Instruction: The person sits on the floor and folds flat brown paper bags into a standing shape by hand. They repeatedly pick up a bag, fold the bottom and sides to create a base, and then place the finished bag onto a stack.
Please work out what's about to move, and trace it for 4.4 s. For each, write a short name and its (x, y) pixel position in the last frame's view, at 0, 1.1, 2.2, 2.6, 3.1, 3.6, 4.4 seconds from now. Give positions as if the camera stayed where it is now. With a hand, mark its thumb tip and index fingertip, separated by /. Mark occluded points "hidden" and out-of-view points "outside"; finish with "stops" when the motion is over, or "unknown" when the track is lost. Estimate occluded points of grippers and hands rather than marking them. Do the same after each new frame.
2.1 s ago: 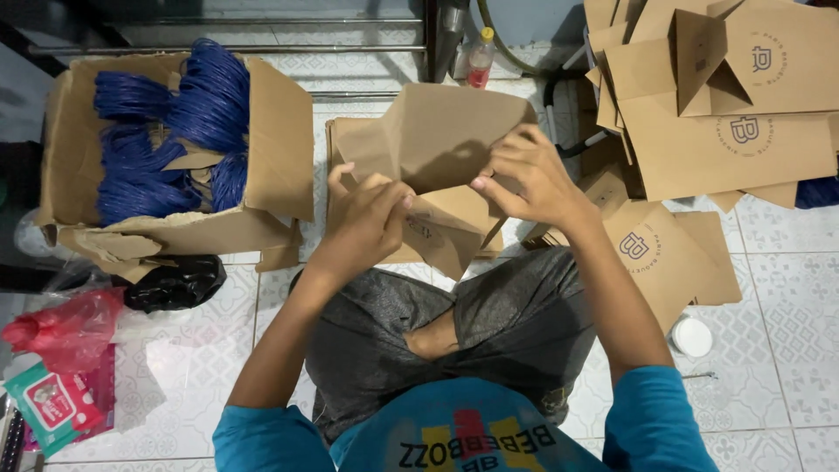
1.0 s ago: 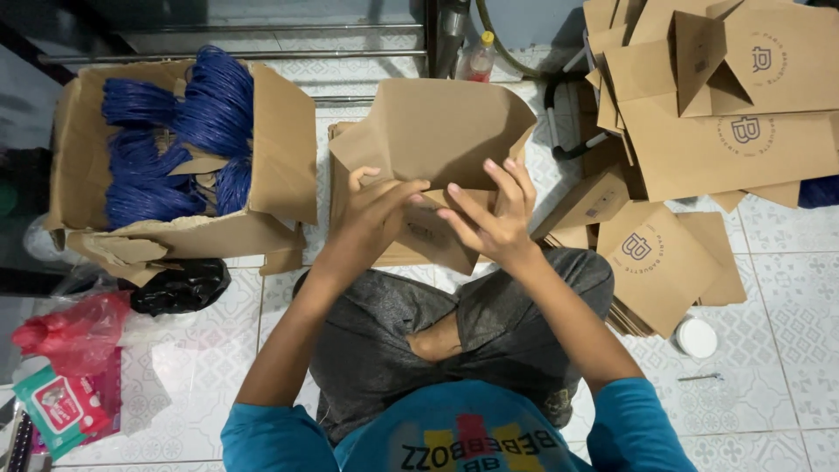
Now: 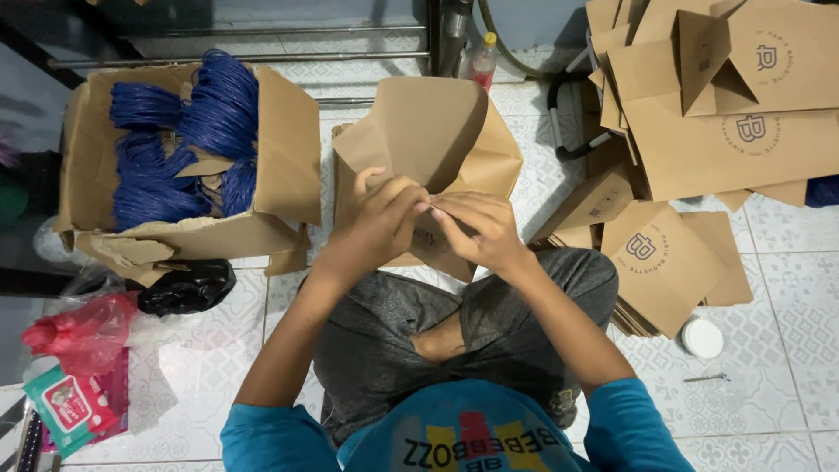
brown paper bag with logo: (430, 164) (415, 159) (467, 178) (481, 173) (511, 172) (510, 176) (478, 181)
left hand: (427, 205)/(430, 202) (448, 211)/(458, 202) (387, 200)/(393, 204) (435, 177)/(416, 149) (489, 226)/(488, 204) (486, 224)/(491, 220) (403, 131)/(416, 124)
right hand: (432, 209)/(427, 206) (473, 216)/(468, 211) (489, 239)/(492, 187) (507, 234)/(500, 220) (505, 227)/(496, 208) (498, 226)/(501, 223) (529, 212)/(534, 223)

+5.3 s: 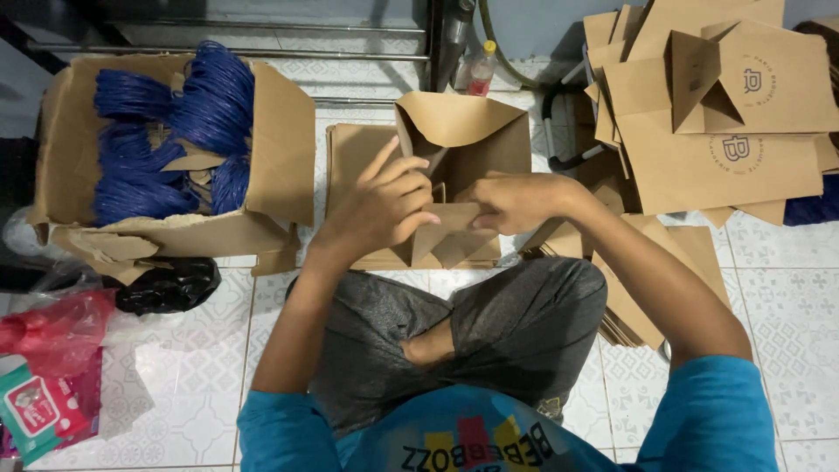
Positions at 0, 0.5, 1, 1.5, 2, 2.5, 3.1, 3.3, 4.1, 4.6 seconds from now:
brown paper bag with logo: (461, 177) (445, 177) (451, 169) (439, 175) (441, 180) (456, 181) (467, 176) (466, 176) (448, 169) (462, 177)
left hand: (437, 219)/(422, 204) (422, 200)/(414, 169) (427, 226)/(429, 193) (434, 228)/(430, 221) (432, 237)/(421, 229) (437, 219)/(433, 174) (422, 208)/(449, 197) (427, 210)/(438, 204) (458, 215)/(398, 170) (394, 157)/(388, 129)
right hand: (472, 233)/(479, 224) (489, 214)/(497, 199) (480, 202)/(502, 190) (474, 225)/(479, 221) (471, 235)/(470, 229) (537, 222)/(520, 217) (445, 214)/(446, 202) (443, 218)/(440, 211) (455, 245)/(455, 245) (510, 226)/(511, 192)

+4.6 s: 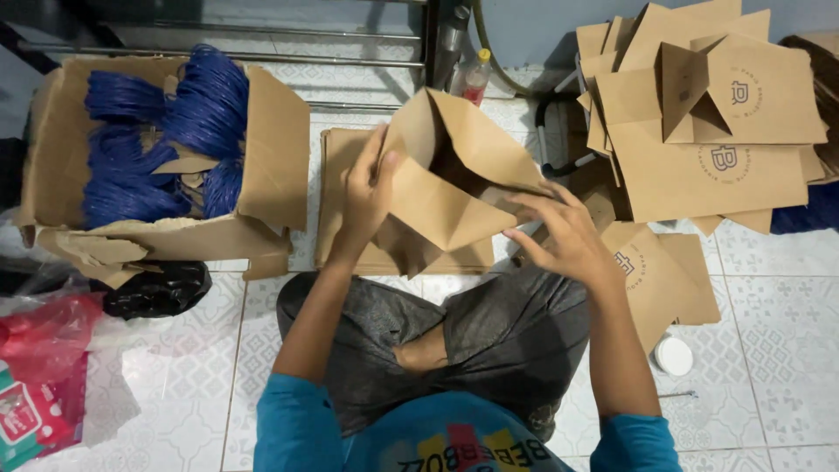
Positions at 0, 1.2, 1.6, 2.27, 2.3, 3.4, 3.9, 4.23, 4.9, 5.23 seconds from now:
brown paper bag with logo: (459, 181) (474, 171) (481, 174) (423, 218) (422, 219) (406, 243) (437, 251) (438, 248) (440, 169) (440, 207)
left hand: (391, 161)/(385, 133) (481, 225)/(488, 220) (448, 224)/(446, 220) (497, 259)/(492, 193) (497, 262)/(495, 196) (476, 271)/(467, 209) (468, 239)/(478, 220) (457, 244)/(469, 232) (476, 231)/(469, 181) (437, 302)/(476, 254)
right hand: (506, 230)/(507, 197) (488, 223)/(497, 220) (500, 222)/(508, 221) (505, 239)/(520, 218) (498, 238)/(514, 219) (482, 241)/(482, 233) (479, 243)/(478, 225) (478, 245)/(475, 243) (532, 164)/(530, 156) (523, 188)/(516, 199)

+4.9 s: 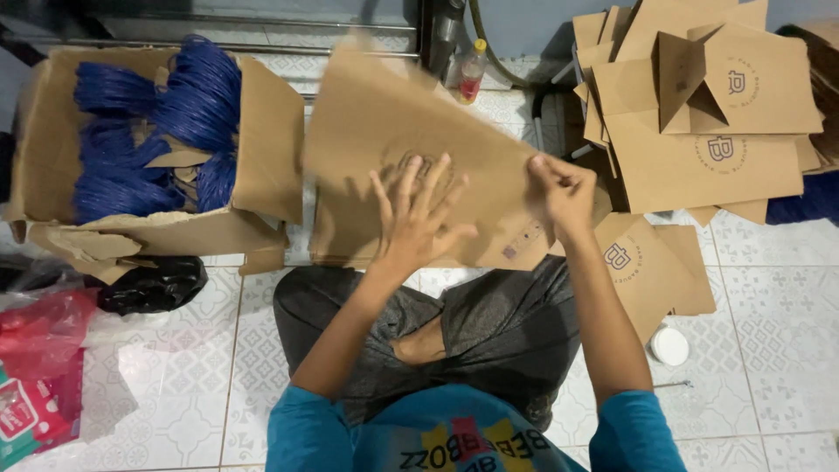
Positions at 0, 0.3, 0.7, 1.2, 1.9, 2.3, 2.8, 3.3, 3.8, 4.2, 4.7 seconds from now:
brown paper bag with logo: (439, 164) (439, 202) (421, 222) (409, 228) (400, 234) (421, 242) (422, 208) (427, 191) stops
left hand: (475, 226)/(468, 175) (436, 297)/(475, 249) (425, 261)/(447, 212) (444, 260)/(452, 201) (443, 260)/(456, 202) (443, 238)/(466, 205) (462, 207)/(471, 182) (377, 223)/(358, 206) (381, 267)/(395, 229) (385, 227)/(393, 209) (403, 201)/(404, 193)
right hand: (532, 158)/(530, 151) (523, 183)/(515, 194) (566, 178)/(538, 175) (464, 225)/(462, 221) (469, 229)/(464, 221) (459, 241)/(468, 205) (496, 195)/(491, 195) (460, 230)/(473, 198) (446, 259)/(436, 221) (461, 220)/(452, 219) (451, 193)/(453, 183)

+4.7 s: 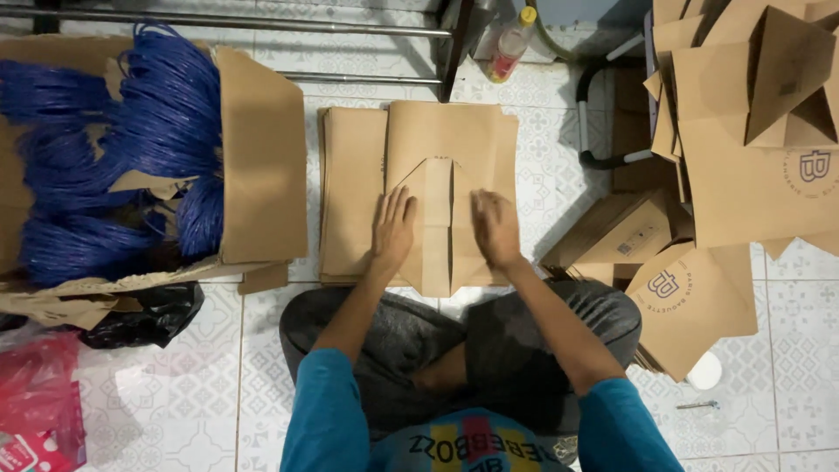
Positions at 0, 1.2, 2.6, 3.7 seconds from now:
left hand: (414, 210)/(415, 199) (406, 215)/(396, 174) (411, 227)/(407, 186) (389, 269)/(413, 255)
right hand: (471, 206)/(474, 191) (460, 228)/(463, 186) (452, 235)/(470, 186) (489, 255)/(486, 250)

